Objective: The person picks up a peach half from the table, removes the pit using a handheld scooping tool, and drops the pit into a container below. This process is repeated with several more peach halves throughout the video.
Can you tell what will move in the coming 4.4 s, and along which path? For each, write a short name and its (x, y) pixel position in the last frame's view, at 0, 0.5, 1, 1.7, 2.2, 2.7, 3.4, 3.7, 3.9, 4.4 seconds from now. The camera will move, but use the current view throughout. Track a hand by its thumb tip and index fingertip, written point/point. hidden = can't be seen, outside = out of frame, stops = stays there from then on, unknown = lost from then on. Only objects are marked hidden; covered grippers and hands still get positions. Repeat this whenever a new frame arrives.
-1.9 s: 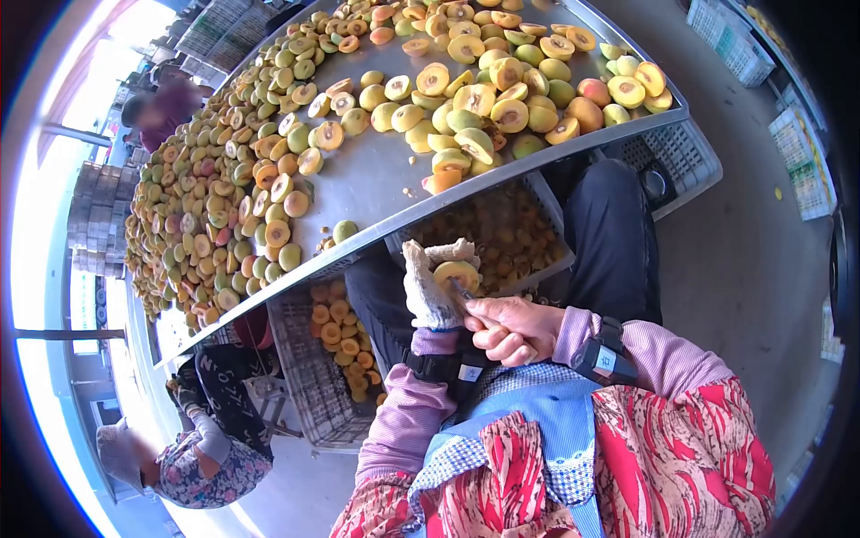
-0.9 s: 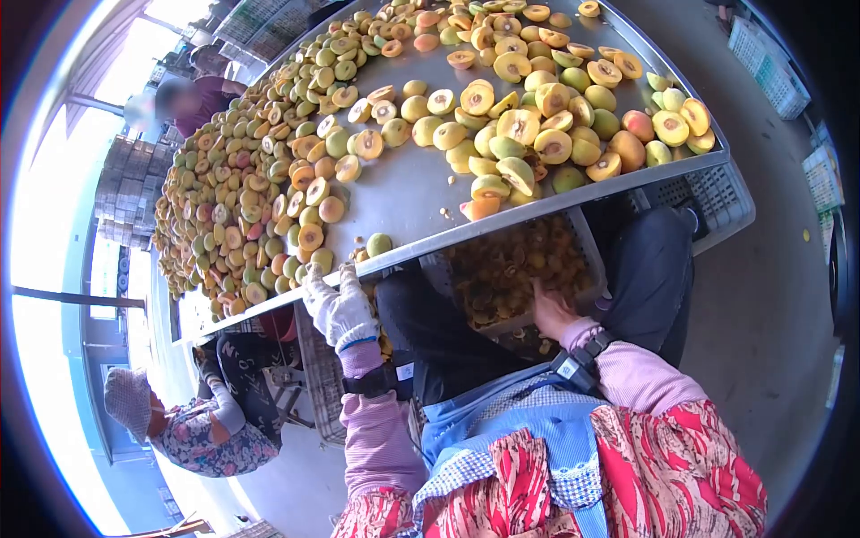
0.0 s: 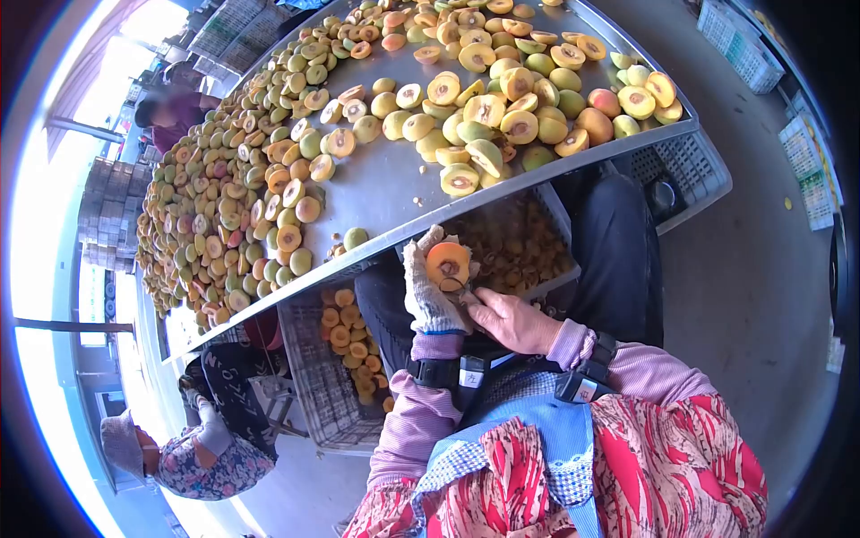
metal loop pitting tool: (464, 291) (467, 286) (472, 285) (476, 291) (477, 320) (496, 306) (503, 250) (500, 205) (482, 236) (473, 288)
orange peach half: (447, 264) (454, 274) (462, 277) (462, 284) (460, 301) (472, 278) hidden hidden hidden hidden
yellow-green peach half: (460, 179) (460, 179) (460, 179) (460, 179) (460, 179) (460, 179) (465, 170) (460, 206) (455, 252) (457, 284)
left hand: (415, 246)/(437, 231) (412, 259)/(439, 250) (426, 234)/(467, 251) (419, 257)/(463, 256) (418, 266)/(463, 273) (434, 245)/(474, 248) (465, 176)/(441, 154) (456, 202)/(443, 185) (421, 229)/(442, 219) (398, 260)/(448, 254)
right hand: (471, 305)/(472, 300) (474, 297)/(478, 294) (476, 291)/(479, 302) (483, 294)/(497, 317) (477, 312)/(493, 337) (501, 297)/(510, 331) (508, 263)/(510, 260) (503, 223)/(499, 230) (483, 246)/(481, 259) (476, 306)/(485, 298)

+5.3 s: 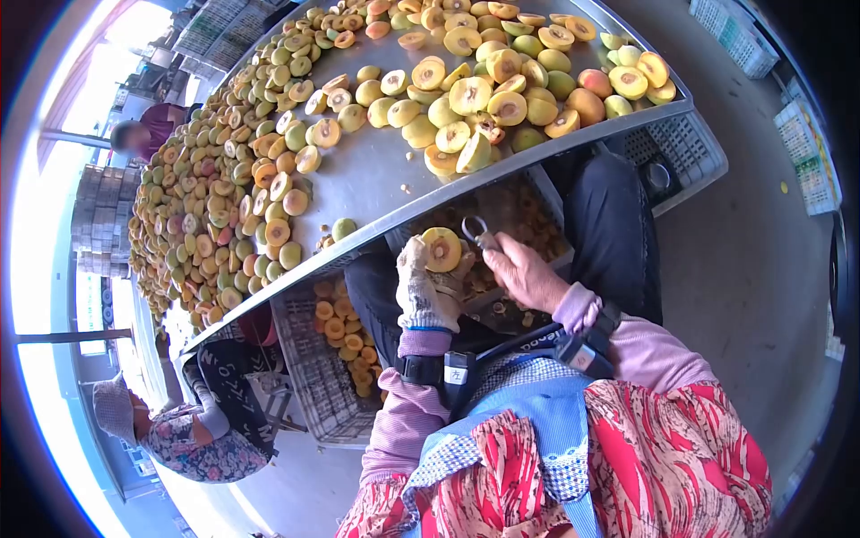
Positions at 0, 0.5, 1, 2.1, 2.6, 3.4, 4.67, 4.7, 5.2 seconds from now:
metal loop pitting tool: (481, 237) (465, 267) (463, 274) (472, 294) (477, 300) (509, 237) (465, 262) stops
yellow-green peach half: (439, 249) (447, 262) (445, 263) (458, 275) (464, 284) (443, 265) hidden hidden hidden
yellow-orange peach half: (441, 159) (441, 159) (441, 159) (441, 159) (441, 159) (441, 159) (443, 251) (443, 252) (448, 262)
left hand: (421, 245)/(426, 237) (422, 255)/(430, 235) (395, 240)/(440, 230) (439, 243)/(462, 244) (439, 243)/(466, 248) (412, 230)/(434, 230) (386, 230)/(435, 219) (387, 230)/(437, 220) (390, 233)/(444, 230)
right hand: (486, 254)/(484, 254) (465, 283)/(468, 275) (461, 289)/(461, 289) (477, 301)/(495, 323) (481, 304)/(502, 323) (517, 231)/(520, 267) (473, 277)/(471, 269) (473, 278)/(471, 270) (475, 280)/(484, 270)

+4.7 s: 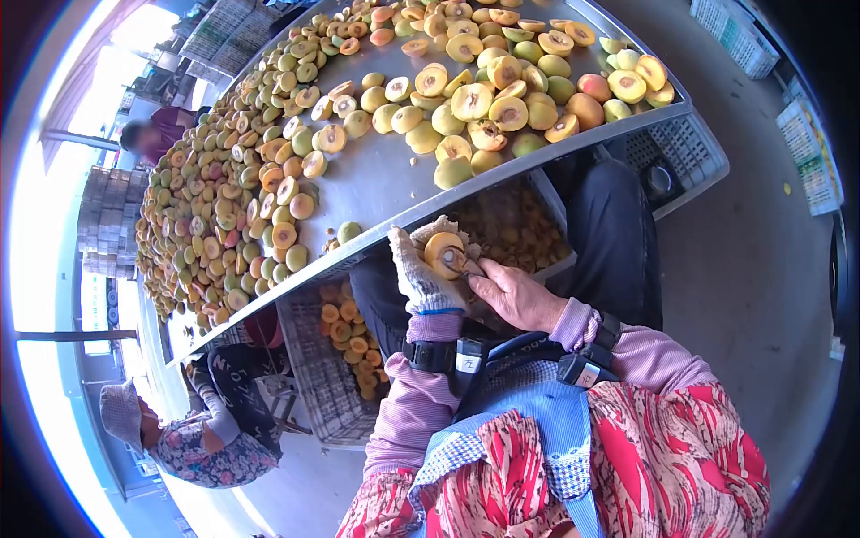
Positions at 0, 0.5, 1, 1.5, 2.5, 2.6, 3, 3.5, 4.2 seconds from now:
metal loop pitting tool: (466, 265) (471, 268) (468, 262) (470, 278) (480, 314) (478, 307) (495, 267) (498, 241) (501, 203)
yellow-orange peach half: (445, 254) (450, 264) (449, 257) (455, 273) (454, 290) (454, 293) (473, 247) hidden hidden
green-skinned peach half: (453, 172) (453, 172) (453, 172) (453, 172) (453, 172) (453, 172) (453, 172) (453, 172) (473, 223)
left hand: (390, 233)/(439, 224) (394, 236)/(446, 233) (396, 229)/(449, 229) (418, 225)/(460, 245) (470, 263)/(474, 270) (452, 254)/(472, 266) (440, 211)/(473, 216) (318, 238)/(304, 238) (485, 248)/(457, 190)
right hand: (473, 279)/(472, 272) (476, 281)/(484, 272) (472, 276)/(478, 264) (473, 287)/(478, 284) (475, 302)/(495, 324) (476, 296)/(494, 323) (495, 258)/(507, 290) (501, 271)/(503, 263) (497, 225)/(491, 230)

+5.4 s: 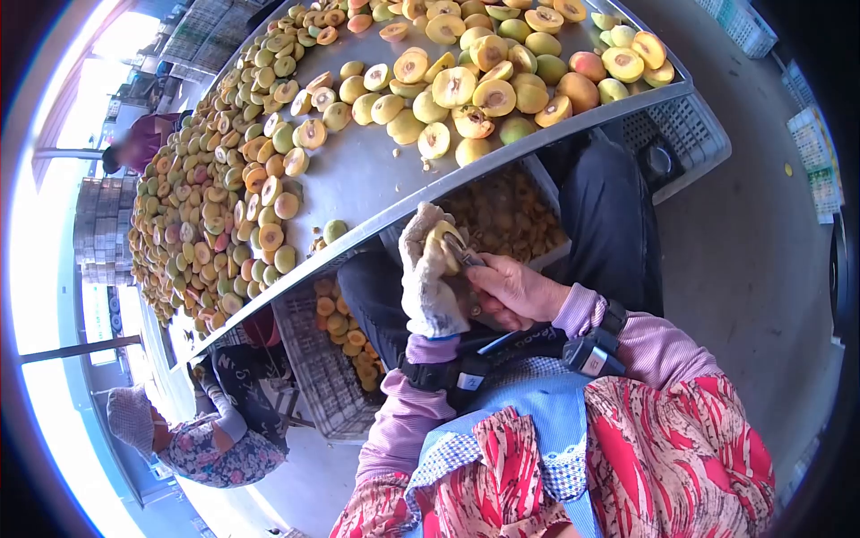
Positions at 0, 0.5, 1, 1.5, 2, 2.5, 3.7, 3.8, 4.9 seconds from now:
metal loop pitting tool: (466, 256) (459, 240) (463, 273) (449, 294) (446, 295) (454, 291) (449, 316) (456, 307) (491, 221)
green-skinned peach half: (443, 247) (451, 261) (455, 301) (419, 288) (425, 293) (432, 280) (436, 299) (442, 293) hidden
left hand: (430, 247)/(432, 217) (410, 245)/(443, 230) (482, 327)/(453, 268) (381, 271)/(424, 255) (387, 271)/(420, 253) (385, 242)/(438, 240) (413, 269)/(437, 264) (412, 263)/(437, 257) (447, 135)/(423, 127)
right hand: (468, 273)/(467, 290) (456, 263)/(461, 259) (469, 314)/(467, 298) (457, 316)/(460, 306) (447, 312)/(451, 304) (453, 312)/(450, 299) (451, 326)/(461, 337) (458, 321)/(458, 308) (490, 232)/(501, 227)

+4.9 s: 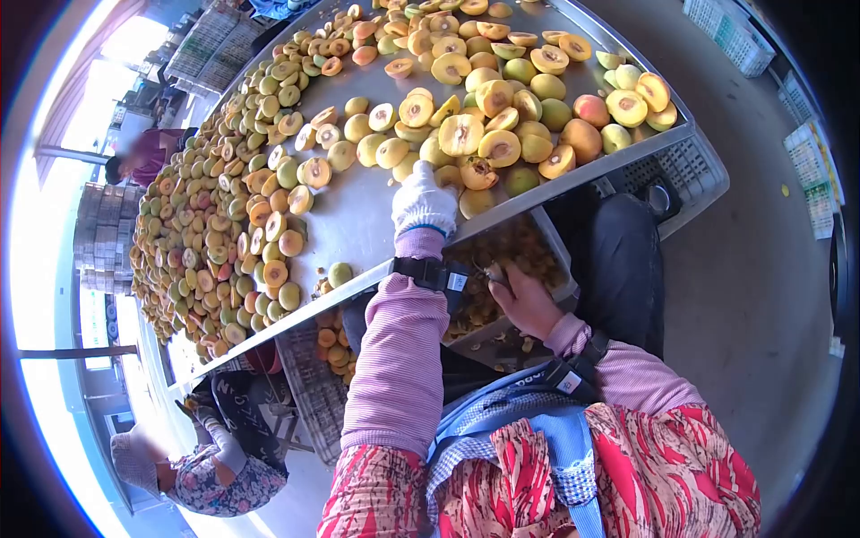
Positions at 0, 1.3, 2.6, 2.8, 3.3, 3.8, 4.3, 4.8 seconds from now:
metal loop pitting tool: (493, 273) (464, 331) (490, 283) (491, 274) (492, 272) (454, 319) (454, 323) (456, 311)
yellow peach half: (447, 179) (449, 325) (369, 307) hidden hidden hidden hidden hidden
yellow peach half: (406, 165) (406, 165) (406, 165) (406, 165) (402, 190) (435, 303) stops
left hand: (452, 186)/(428, 176) (406, 288)/(451, 294) (342, 288)/(349, 278) (344, 256)/(324, 246) (398, 175)/(403, 171) (400, 301)/(429, 277) (395, 304)/(427, 281) (398, 297)/(429, 270)
right hand: (492, 284)/(503, 278) (463, 348)/(470, 352) (495, 298)/(498, 318) (491, 290)/(500, 278) (490, 289)/(490, 296) (459, 334)/(461, 326) (454, 336)/(455, 342) (455, 327)/(458, 319)

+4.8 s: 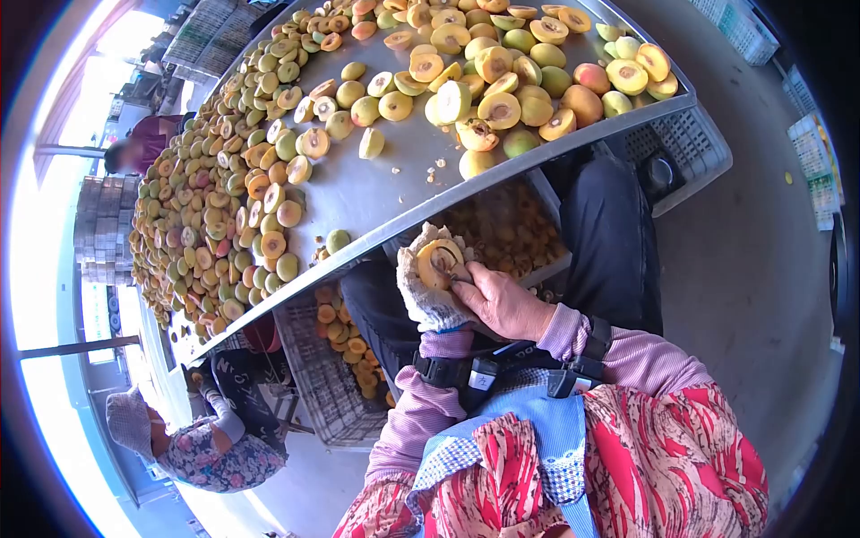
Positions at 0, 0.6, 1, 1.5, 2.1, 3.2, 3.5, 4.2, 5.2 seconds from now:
metal loop pitting tool: (456, 270) (466, 293) (470, 303) (468, 318) (496, 249) (470, 222) (472, 259) (454, 293) (456, 285)
yellow peach half: (438, 264) (450, 281) (456, 286) (460, 290) (379, 295) hidden hidden hidden hidden
yellow-green peach half: (371, 143) (371, 143) (371, 143) (371, 143) (371, 143) (445, 256) (451, 306) (431, 291) (441, 271)
left hand: (396, 257)/(428, 230) (422, 255)/(450, 240) (428, 256)/(451, 254) (438, 265)/(460, 255) (341, 280)/(357, 271) (470, 262)/(442, 221) (475, 308)/(451, 261) (394, 273)/(423, 249) (406, 245)/(432, 236)
right hand: (455, 285)/(459, 279) (471, 305)/(470, 320) (467, 323)/(475, 316) (468, 324)/(483, 348) (495, 272)/(508, 258) (468, 239)/(476, 270) (469, 282)/(475, 303) (453, 314)/(460, 304) (454, 301)/(455, 304)

